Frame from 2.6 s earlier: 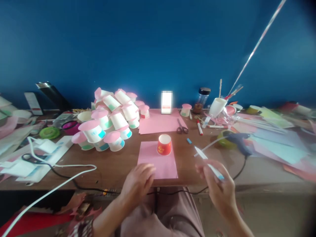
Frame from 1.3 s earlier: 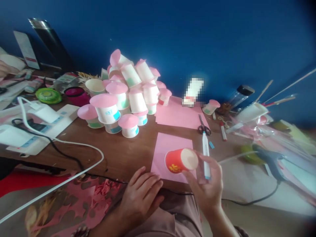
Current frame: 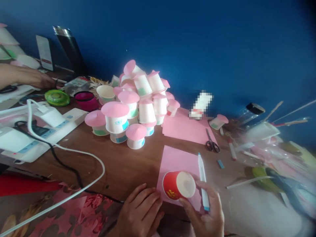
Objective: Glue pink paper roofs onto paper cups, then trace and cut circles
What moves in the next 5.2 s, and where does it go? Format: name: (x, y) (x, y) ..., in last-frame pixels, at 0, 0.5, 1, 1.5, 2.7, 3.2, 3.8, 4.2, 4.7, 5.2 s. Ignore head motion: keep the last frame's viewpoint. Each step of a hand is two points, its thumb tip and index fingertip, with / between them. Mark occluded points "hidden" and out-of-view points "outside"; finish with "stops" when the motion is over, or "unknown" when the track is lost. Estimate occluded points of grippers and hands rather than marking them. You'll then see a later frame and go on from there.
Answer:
red paper cup: (179, 185) (178, 184) (177, 185) (206, 163) (200, 160) (202, 162) (207, 162) (204, 163) stops
white marker with blue end: (203, 182) (202, 180) (201, 182) (232, 164) (220, 159) (220, 160) (221, 161) stops
left hand: (160, 207)/(165, 199) (159, 204)/(164, 198) (158, 202)/(163, 198) (158, 202)/(164, 198) (156, 203)/(163, 198) (194, 186)/(195, 171) (207, 165)/(197, 147) (183, 186)/(183, 179) (179, 201)/(182, 188) (178, 199)/(179, 187)
right hand: (185, 195)/(196, 183) (186, 196)/(196, 183) (183, 197)/(193, 185) (210, 172)/(225, 164) (204, 166)/(214, 158) (205, 168)/(214, 158) (207, 168)/(214, 157) stops

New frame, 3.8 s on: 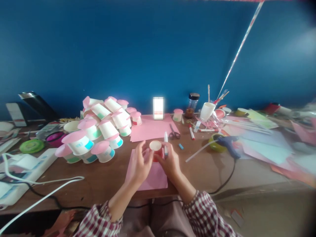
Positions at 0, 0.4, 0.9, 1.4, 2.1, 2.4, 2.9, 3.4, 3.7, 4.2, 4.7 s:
white marker with blue end: (166, 144) (166, 144) (165, 145) (166, 145) (165, 145) (165, 145) (166, 144) (169, 143) (181, 148) (181, 154) (181, 170)
left hand: (151, 151)/(145, 141) (138, 174)/(140, 169) (140, 186)/(142, 177) (139, 186)/(142, 177) (139, 186)/(141, 177) (139, 186)/(141, 177) (151, 158)/(151, 150) (159, 158)/(160, 150) stops
right hand: (158, 154)/(160, 144) (156, 155)/(161, 144) (158, 154)/(161, 144) (158, 155)/(161, 144) (158, 154)/(161, 144) (158, 154)/(161, 144) (157, 155)/(161, 144) (161, 153)/(164, 143) (177, 154)/(176, 148) (179, 160)/(176, 151) (180, 183)/(173, 170)

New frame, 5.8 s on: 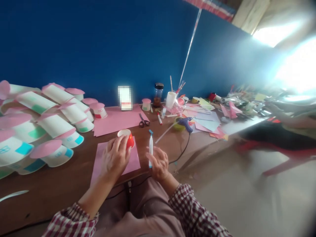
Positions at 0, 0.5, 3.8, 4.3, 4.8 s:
white marker with blue end: (151, 151) (155, 154) hidden (133, 128) (124, 127)

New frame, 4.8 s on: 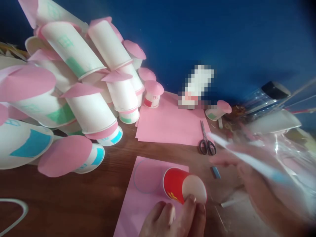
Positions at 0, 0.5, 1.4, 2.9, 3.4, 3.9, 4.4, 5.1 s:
red paper cup: (184, 187) (183, 188) (184, 188) (192, 190) (195, 194) (196, 197) (200, 204) (202, 210)
white marker with blue end: (198, 164) (182, 152) (176, 155) (212, 173) (226, 197) (227, 225) outside outside
left hand: (186, 215)/(195, 206) (186, 215)/(199, 205) (185, 212)/(198, 204) (181, 212)/(203, 205) (182, 212)/(208, 209) (184, 215)/(207, 206) (186, 226)/(205, 207) (182, 226)/(205, 205)

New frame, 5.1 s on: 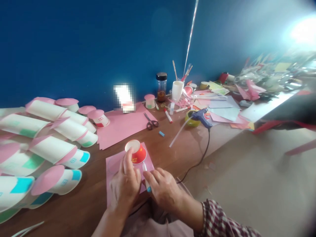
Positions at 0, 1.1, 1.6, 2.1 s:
red paper cup: (135, 151) (127, 159) stops
white marker with blue end: (147, 177) (98, 152) (101, 173) (103, 150)
left hand: (132, 166)/(130, 147) (144, 178)/(146, 156) (154, 188)/(153, 166) (135, 184)/(133, 165)
right hand: (148, 181)/(145, 179) (96, 154)/(101, 154) (100, 176)/(107, 174) (100, 153)/(107, 152)

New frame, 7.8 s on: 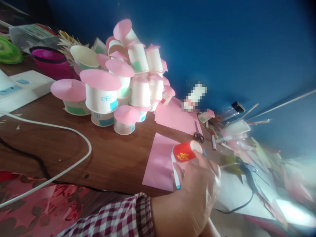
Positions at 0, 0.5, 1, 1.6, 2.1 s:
red paper cup: (187, 151) (188, 151) (190, 151) (205, 156) (204, 157)
white marker with blue end: hidden hidden hidden (186, 188) (194, 185)

